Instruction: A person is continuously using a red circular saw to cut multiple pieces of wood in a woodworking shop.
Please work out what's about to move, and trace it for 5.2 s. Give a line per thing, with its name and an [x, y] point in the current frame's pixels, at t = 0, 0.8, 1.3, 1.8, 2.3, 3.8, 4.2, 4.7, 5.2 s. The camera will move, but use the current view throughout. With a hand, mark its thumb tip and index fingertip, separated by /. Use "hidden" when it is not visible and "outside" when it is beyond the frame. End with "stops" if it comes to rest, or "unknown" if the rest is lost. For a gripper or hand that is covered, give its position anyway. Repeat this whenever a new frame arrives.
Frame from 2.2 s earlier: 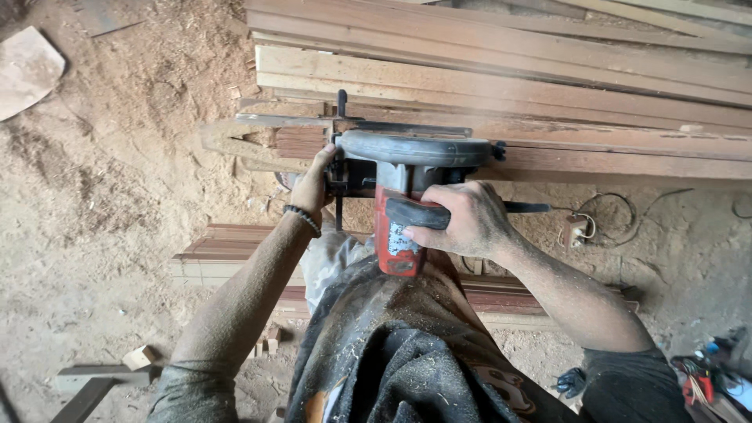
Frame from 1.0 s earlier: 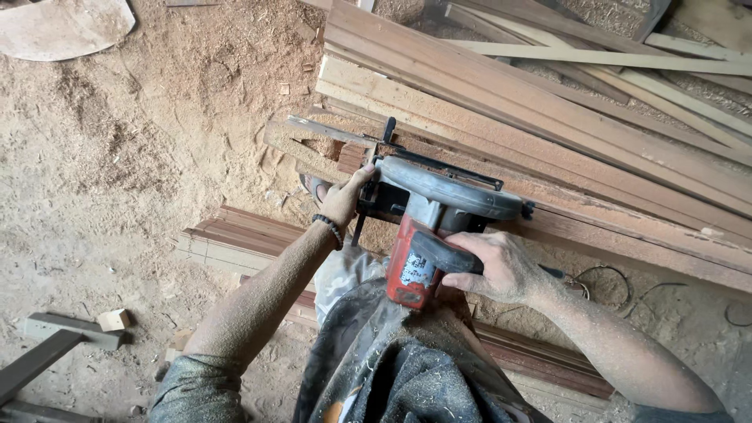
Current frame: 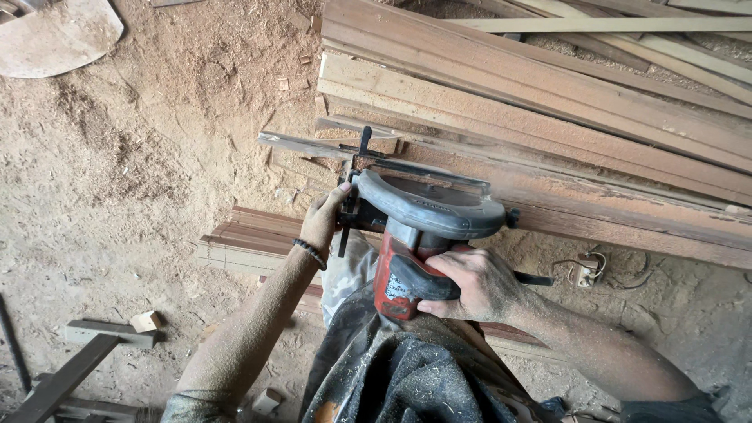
red circular saw: [415, 235] [383, 228] [367, 220] [352, 219] [253, 227] [687, 403] [724, 381] outside outside
thin reddish wood strip: hidden hidden hidden hidden [574, 177] [736, 229] outside outside [701, 57]
left hand: [359, 187]/[355, 211] [332, 178]/[335, 189] [296, 189]/[308, 197] [281, 189]/[291, 201] [150, 201]/[171, 201] [692, 218]/[675, 210] [724, 204]/[685, 198] outside outside
right hand: [419, 309]/[428, 278] [385, 302]/[393, 268] [356, 304]/[369, 262] [334, 302]/[352, 259] [244, 340]/[264, 284] outside [693, 406]/[700, 410] [736, 393]/[732, 395] outside

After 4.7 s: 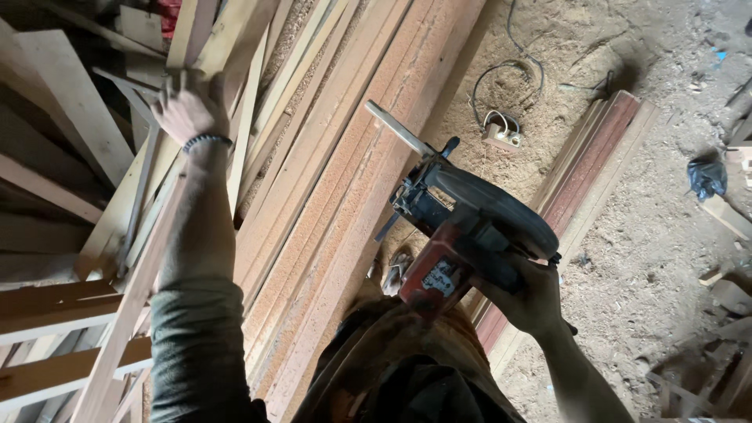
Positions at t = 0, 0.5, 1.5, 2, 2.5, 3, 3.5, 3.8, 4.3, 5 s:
red circular saw: [472, 233] [551, 168] outside outside outside outside outside outside outside outside
thin reddish wood strip: [176, 188] [325, 10] stops
left hand: [223, 68]/[199, 72] [375, 29]/[360, 21] outside outside outside outside outside outside outside outside
right hand: [479, 287]/[494, 275] [543, 218]/[561, 211] outside outside outside outside outside outside outside outside

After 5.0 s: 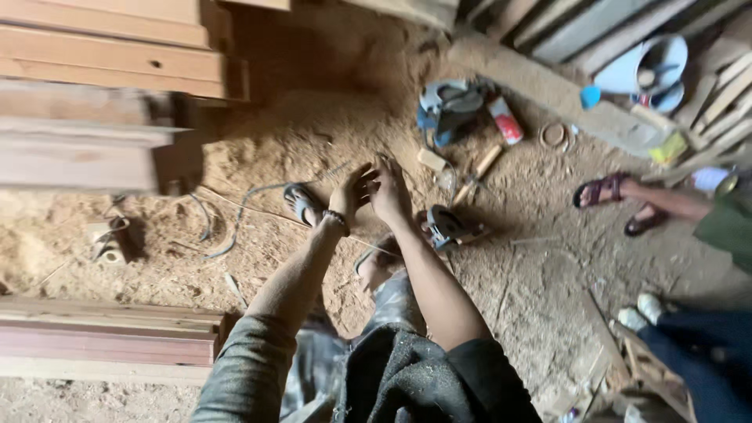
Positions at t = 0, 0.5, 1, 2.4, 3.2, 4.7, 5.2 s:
wide pinkish-brown rebated plank: [76, 141] [76, 141] [2, 76] [77, 140] [173, 124] [103, 56] [152, 51]
left hand: [363, 166]/[376, 161] [191, 162]/[238, 138] [221, 153]/[271, 146] [210, 277]/[177, 281] [226, 219]/[255, 218] [242, 20]/[283, 50] [183, 1]/[238, 18]
right hand: [364, 186]/[375, 154] [172, 189]/[127, 116] [169, 177]/[149, 119] [209, 201]/[213, 233] [239, 205]/[271, 186] outside outside

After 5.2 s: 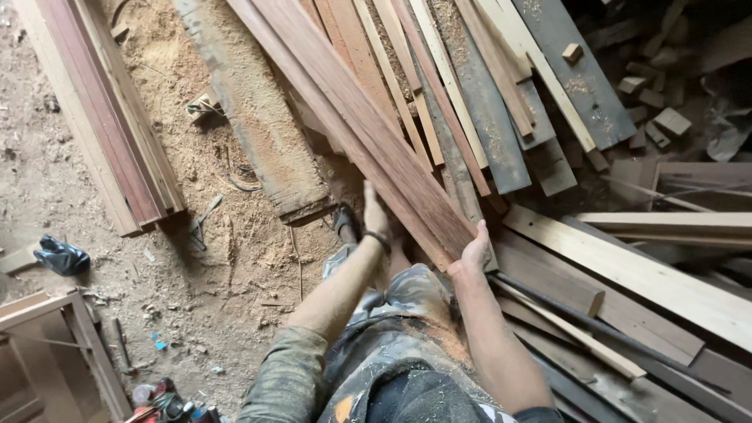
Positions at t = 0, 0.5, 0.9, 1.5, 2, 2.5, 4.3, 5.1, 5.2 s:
wide pinkish-brown rebated plank: [347, 118] [332, 71] [289, 33] [280, 48] [349, 114] [355, 103] outside outside outside
left hand: [367, 185]/[382, 191] [327, 92]/[335, 123] [332, 94]/[335, 118] [326, 96]/[337, 126] [377, 150]/[382, 163] [293, 81]/[323, 93] [319, 63]/[332, 105] [317, 101]/[310, 90] [314, 96]/[307, 89]
right hand: [488, 223]/[461, 230] [473, 225]/[455, 234] [457, 224]/[444, 230] [482, 234]/[469, 247] [534, 274]/[529, 289] [576, 257]/[571, 275] [458, 260]/[445, 269] [371, 135]/[373, 155] [360, 140]/[370, 154]

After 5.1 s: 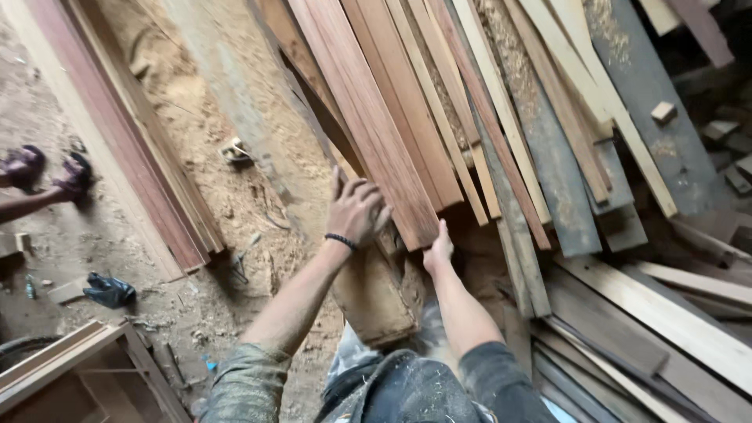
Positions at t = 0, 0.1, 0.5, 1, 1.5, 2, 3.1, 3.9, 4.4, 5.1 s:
wide pinkish-brown rebated plank: [358, 112] [364, 127] [376, 153] [370, 99] stops
long dark red plank: [112, 141] [112, 141] [112, 141] [112, 141] [112, 141] [112, 141] [112, 141] [170, 254] [137, 270] [107, 285]
left hand: [393, 213]/[383, 198] [391, 209]/[381, 199] [382, 201]/[374, 198] [383, 201]/[371, 202] [391, 197]/[378, 182] [292, 346]/[280, 329] [200, 281]/[211, 284] [169, 286]/[190, 286] [177, 354]/[201, 348] [176, 359]/[210, 346]
right hand: [440, 221]/[436, 231] [425, 220]/[431, 226] [409, 215]/[420, 215] [425, 231]/[425, 240] [406, 246]/[403, 241] [288, 328]/[291, 325] [212, 287]/[217, 287] [184, 287]/[204, 273] [173, 352]/[188, 334] [160, 360]/[177, 365]

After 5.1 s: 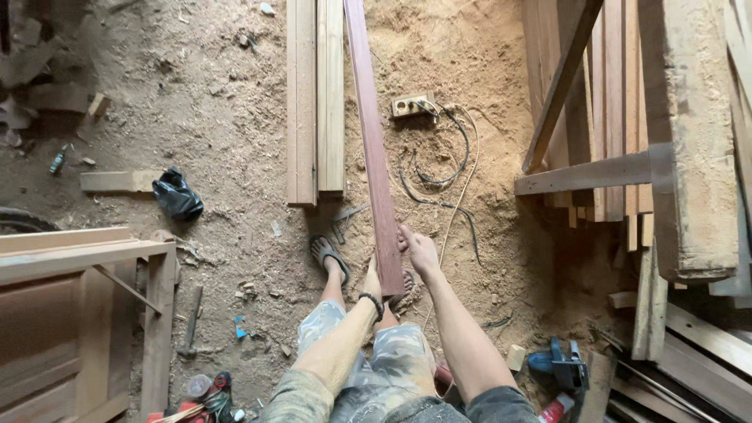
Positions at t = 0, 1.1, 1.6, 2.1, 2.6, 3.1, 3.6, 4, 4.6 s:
long dark red plank: [372, 135] [420, 79] outside outside outside outside outside outside outside
left hand: [378, 250]/[402, 255] [399, 31]/[393, 56] outside/[398, 21] outside outside outside outside outside outside
right hand: [402, 231]/[398, 250] [476, 205]/[452, 229] [448, 80]/[448, 107] [401, 16]/[391, 47] [403, 75]/[410, 108] [475, 86]/[468, 101] [587, 134]/[610, 121] [631, 114]/[646, 107] [675, 39]/[705, 23]

